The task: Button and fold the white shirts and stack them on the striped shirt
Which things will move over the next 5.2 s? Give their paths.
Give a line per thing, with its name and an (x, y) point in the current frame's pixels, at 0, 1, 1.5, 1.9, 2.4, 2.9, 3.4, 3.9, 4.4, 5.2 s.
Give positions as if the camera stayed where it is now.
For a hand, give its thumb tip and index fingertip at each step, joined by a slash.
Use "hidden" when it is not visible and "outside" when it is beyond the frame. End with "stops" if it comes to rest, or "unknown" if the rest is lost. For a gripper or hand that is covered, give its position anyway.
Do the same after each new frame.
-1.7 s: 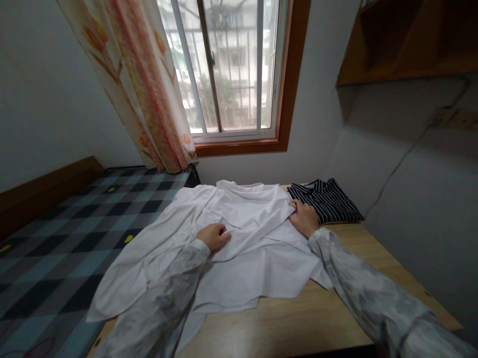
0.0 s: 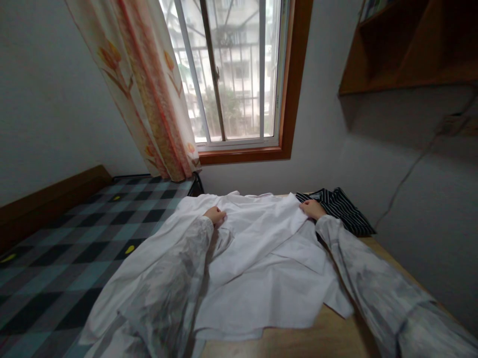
white button-up shirt: (263, 259) (266, 258) (265, 255) (264, 254) (265, 252) (267, 248) (270, 250) (275, 254) (275, 255) (279, 253)
left hand: (224, 215)/(221, 216) (229, 198)/(226, 200) unknown
right hand: (301, 205)/(301, 209) (295, 198)/(295, 199) (299, 194)/(298, 195) (298, 200)/(297, 198) (297, 202)/(297, 201) (307, 229)/(314, 230) (318, 236)/(320, 239) (328, 254)/(336, 261) (337, 253)/(338, 253) (351, 270)/(343, 268)

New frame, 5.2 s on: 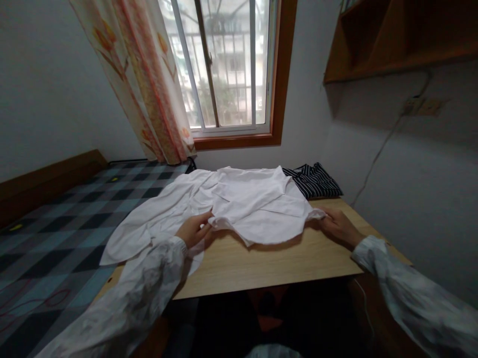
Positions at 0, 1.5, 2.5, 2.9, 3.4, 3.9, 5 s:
white button-up shirt: (260, 207) (255, 196) (258, 196) (258, 196) (259, 196) (258, 195) (260, 202)
left hand: (214, 223)/(214, 224) (257, 222)/(258, 212) (260, 207)/(257, 203) (259, 200)/(259, 202) (257, 198)/(258, 200) (263, 208)/(260, 198) (216, 227)/(216, 229)
right hand: (316, 217)/(311, 218) (295, 203)/(290, 206) (269, 205)/(269, 201) (275, 199)/(277, 204) (271, 201)/(270, 198) (283, 203)/(278, 194) (321, 214)/(318, 216)

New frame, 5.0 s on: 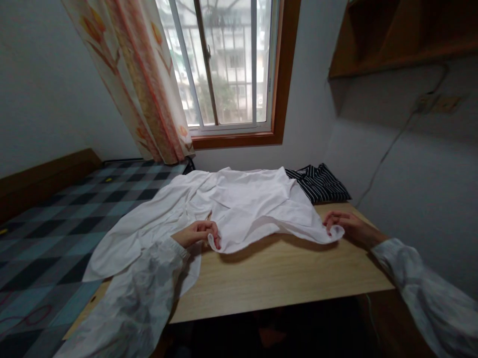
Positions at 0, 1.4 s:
white button-up shirt: (263, 208) (264, 227)
left hand: (215, 237)/(215, 238) (220, 220)/(210, 219)
right hand: (331, 221)/(326, 222) (316, 215)/(324, 223)

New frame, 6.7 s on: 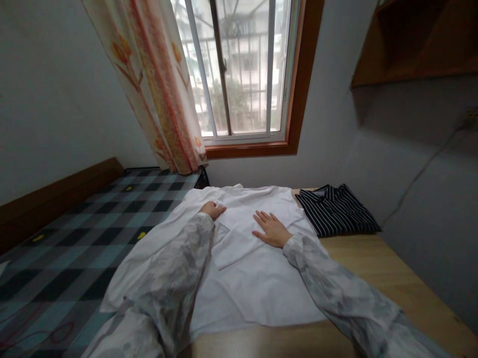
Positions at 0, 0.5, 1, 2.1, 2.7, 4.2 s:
white button-up shirt: (258, 251) (257, 250) (257, 251) (270, 253) (267, 251) (275, 255)
left hand: (225, 208)/(218, 211) (226, 207)/(216, 212) (226, 223)/(217, 220) (244, 223)/(240, 218) (247, 228)/(243, 228) (247, 226)/(242, 230)
right hand: (253, 232)/(253, 215) (253, 232)/(253, 216) (254, 232)/(253, 216) (258, 214)/(263, 212) (244, 193)/(247, 194) (261, 223)/(264, 229)

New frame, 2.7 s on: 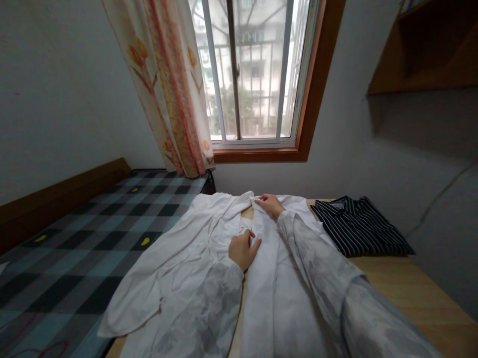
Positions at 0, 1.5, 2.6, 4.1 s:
white button-up shirt: (281, 266) (293, 275) (299, 275) (292, 265)
left hand: (259, 240)/(255, 239) (261, 238)/(254, 242) (271, 246)/(255, 240) (272, 213)/(263, 203)
right hand: (255, 200)/(259, 201) (276, 236)/(279, 242) (282, 286)/(301, 291) (277, 251)/(277, 231)

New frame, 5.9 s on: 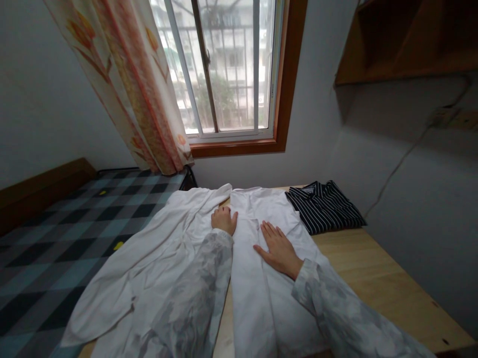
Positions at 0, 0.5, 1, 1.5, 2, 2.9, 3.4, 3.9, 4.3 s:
left hand: (236, 212)/(231, 211) (260, 247)/(256, 225) (258, 240)/(254, 218) (252, 239)/(248, 217) (250, 239)/(247, 218) (251, 239)/(247, 219) (253, 240)/(257, 225) (259, 234)/(257, 227) (261, 224)/(260, 229)
right hand: (255, 246)/(260, 226) (297, 233)/(299, 225) (295, 261)/(292, 237) (292, 260)/(289, 240) (308, 222)/(309, 207) (287, 214)/(293, 213) (283, 213)/(283, 208) (271, 227)/(269, 213) (279, 246)/(276, 244)

